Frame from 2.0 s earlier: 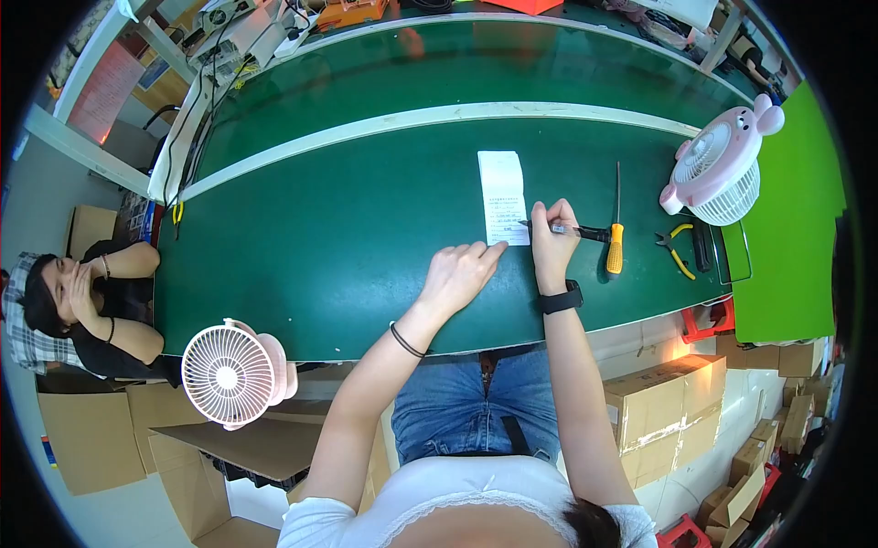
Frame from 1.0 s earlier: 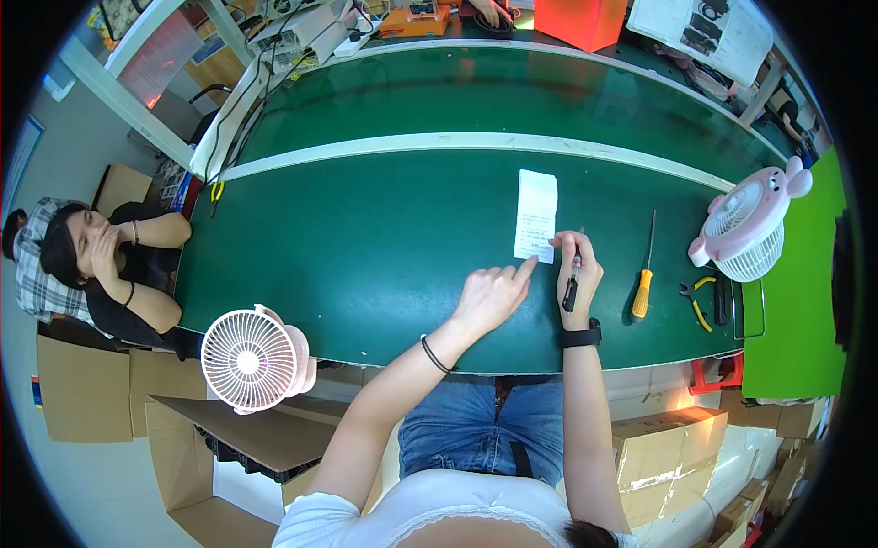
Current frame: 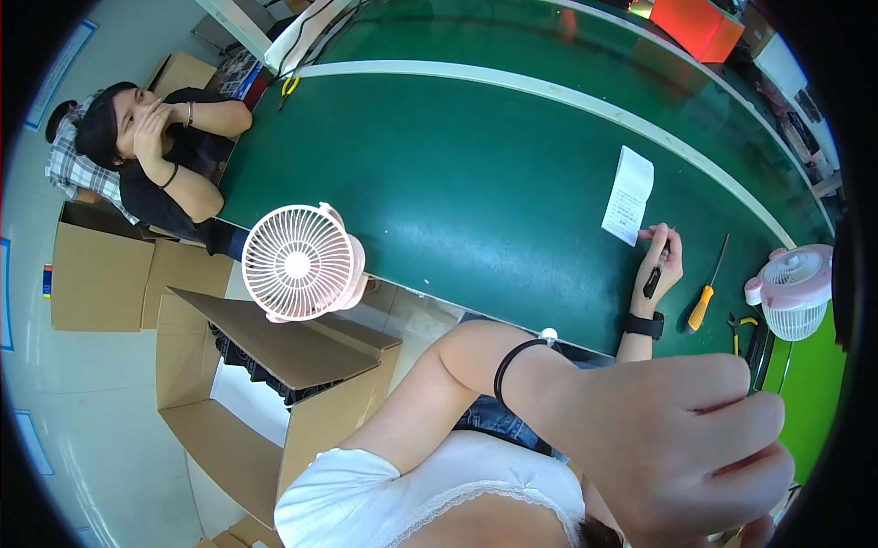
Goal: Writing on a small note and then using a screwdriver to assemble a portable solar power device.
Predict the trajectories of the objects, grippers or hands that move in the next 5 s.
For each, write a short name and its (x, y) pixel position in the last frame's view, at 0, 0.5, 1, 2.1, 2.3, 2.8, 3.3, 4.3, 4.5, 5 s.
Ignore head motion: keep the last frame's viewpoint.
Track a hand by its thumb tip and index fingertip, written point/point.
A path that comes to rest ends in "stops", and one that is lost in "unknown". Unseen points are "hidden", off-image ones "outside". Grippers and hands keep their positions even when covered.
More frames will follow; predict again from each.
left hand: (743, 469)/(760, 466) (757, 442)/(726, 464) (742, 452)/(723, 469) (735, 501)/(701, 540) (686, 411)/(671, 424) (591, 293)/(605, 265) (601, 286)/(607, 250) stops
right hand: (663, 223)/(653, 229) (663, 226)/(653, 230) (664, 225)/(654, 231) (666, 228)/(655, 234) (666, 229)/(656, 233) (661, 228)/(649, 232) (665, 229)/(641, 228) (627, 226)/(635, 243) (627, 229)/(633, 247) (619, 232)/(628, 246)

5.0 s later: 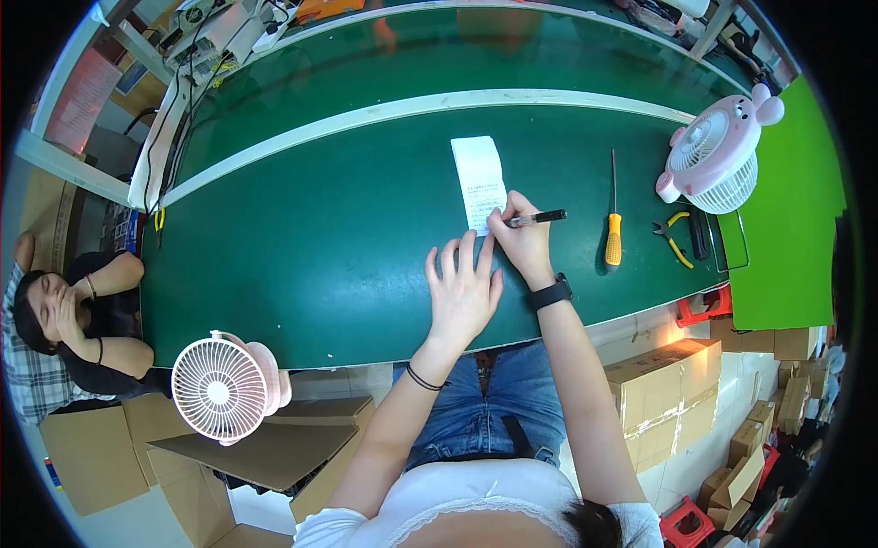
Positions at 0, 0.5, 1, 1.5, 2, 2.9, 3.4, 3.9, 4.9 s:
black pen: (531, 219) (535, 216) (535, 218) (558, 221) (552, 214) (542, 214) stops
right hand: (493, 211)/(508, 220) (497, 209)/(511, 218) (498, 212)/(513, 220) (521, 195)/(534, 213) (515, 191)/(527, 212) (509, 205)/(523, 218) stops

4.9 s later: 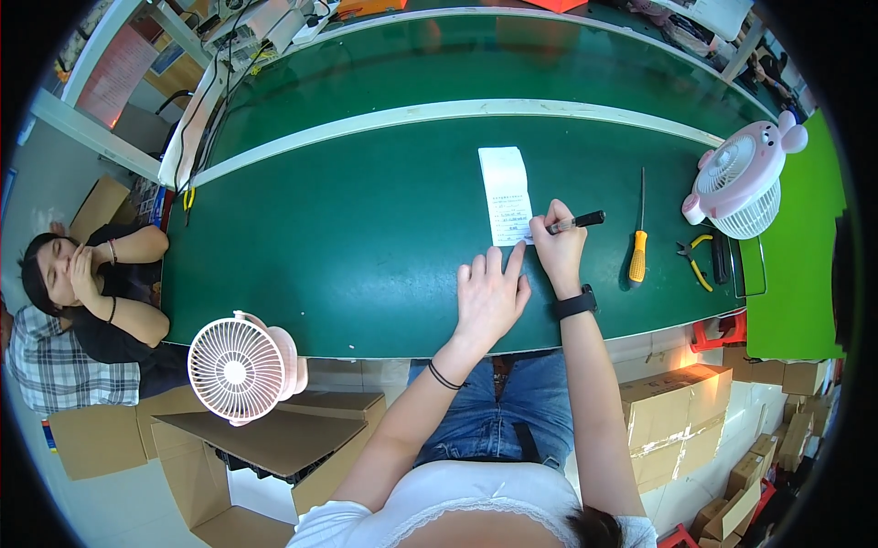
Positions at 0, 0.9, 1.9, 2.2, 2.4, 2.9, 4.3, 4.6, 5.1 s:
small white notepad: (506, 196) (506, 196) (508, 203) (511, 201) (512, 202) (509, 202) (534, 220) (530, 217) (527, 215)
black pen: (569, 225) (603, 232) (598, 238) (599, 239) (600, 240) (606, 249) (587, 231) (600, 234) (556, 237)
right hand: (538, 216)/(550, 227) (570, 200)/(577, 223) (568, 202)/(575, 225) (569, 203)/(577, 228) (572, 203)/(577, 226) (580, 206)/(582, 229) (552, 198)/(563, 218) (572, 197)/(577, 219) (551, 202)/(549, 205)

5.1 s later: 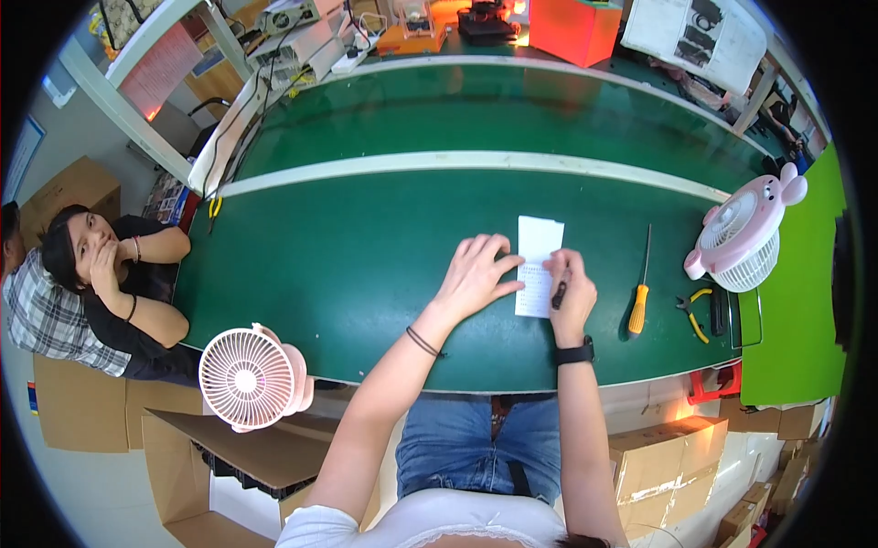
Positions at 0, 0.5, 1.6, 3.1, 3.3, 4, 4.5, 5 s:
black pen: (561, 288) (541, 274) (579, 279) (602, 288) (603, 284) (603, 295) (592, 248) (599, 240)
left hand: (519, 284)/(520, 260) (517, 282)/(516, 258) (522, 290)/(520, 277) (529, 301)/(517, 280) (528, 305)/(516, 285) (526, 316)/(522, 288) (529, 269)/(516, 240) (518, 270)/(511, 259)
right hand: (559, 254)/(558, 257) (549, 271)/(546, 252) (543, 259)/(553, 271) (572, 251)/(579, 270) (573, 249)/(578, 267) (575, 252)/(580, 270) (593, 252)/(609, 234) (586, 257)/(584, 255)

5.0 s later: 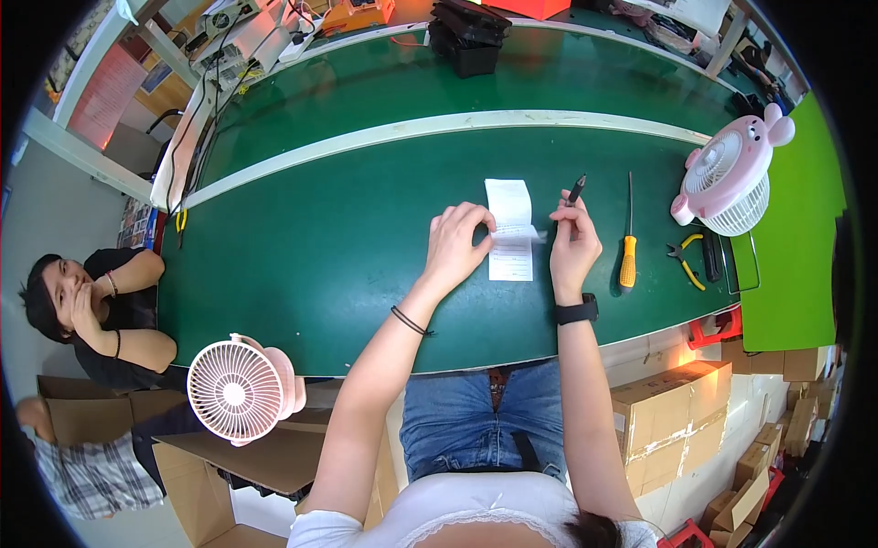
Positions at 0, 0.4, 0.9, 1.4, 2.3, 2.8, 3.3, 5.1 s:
small white notepad: (510, 230) (516, 243) (505, 242) (647, 227) (648, 229) stops
black pen: (575, 195) (595, 204) (546, 198) (689, 215) (652, 223) (656, 233) stops
black case with solar panel lid: (468, 37) (468, 37) (468, 37) (468, 37) (468, 37) (468, 37) (468, 37) (419, 200)
left hand: (493, 236)/(484, 226) (491, 240)/(489, 186) (480, 228)/(497, 233) (482, 233)/(490, 233) (486, 234)/(492, 232) (490, 240)/(497, 233) (485, 240)/(487, 235) (446, 268)/(444, 251)
right hand: (563, 214)/(561, 212) (584, 212)/(587, 200) (519, 223)/(528, 203) (672, 222)/(677, 208) (656, 230)/(652, 217) (522, 210)/(511, 205) (510, 228)/(500, 224) (491, 291)/(497, 231)

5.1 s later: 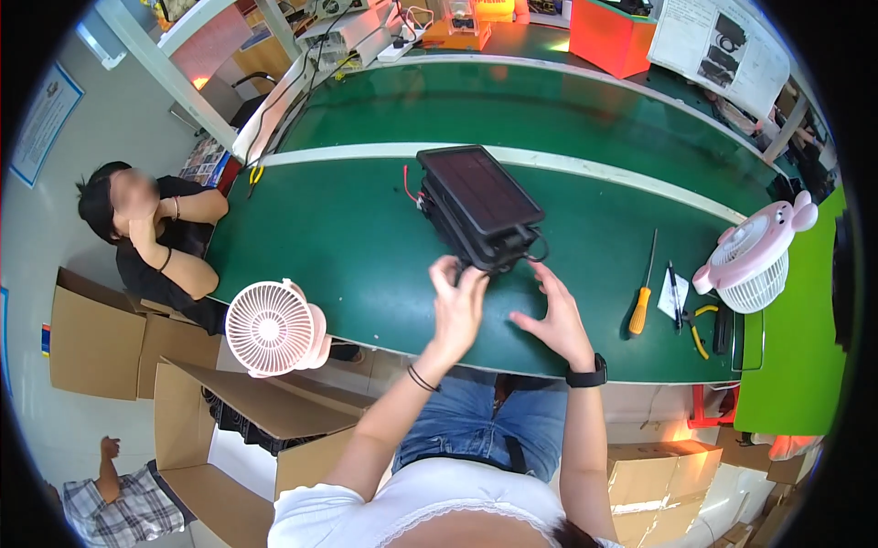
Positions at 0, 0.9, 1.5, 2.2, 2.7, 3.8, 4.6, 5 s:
black case with solar panel lid: (477, 210) (502, 294) (510, 283) (509, 281) (508, 281) (510, 273) stops
coiled black cable: hidden (501, 314) (494, 294) (392, 265) stops
red wire with white connector: (413, 193) (413, 193) (426, 255) (442, 336) (412, 338) (469, 298) stops
left hand: (484, 278)/(486, 263) (467, 261)/(441, 202) (481, 311)/(475, 271) (437, 347)/(452, 336) (407, 342)/(421, 299) (536, 327)/(548, 294) (525, 351)/(538, 319) (523, 349)/(536, 322)
right hand: (516, 308)/(535, 258) (522, 347)/(555, 284) (519, 354)/(564, 280) (522, 351)/(561, 282) (521, 351)/(556, 285) (522, 354)/(561, 285) (561, 242)/(573, 217) (571, 275)/(581, 245)

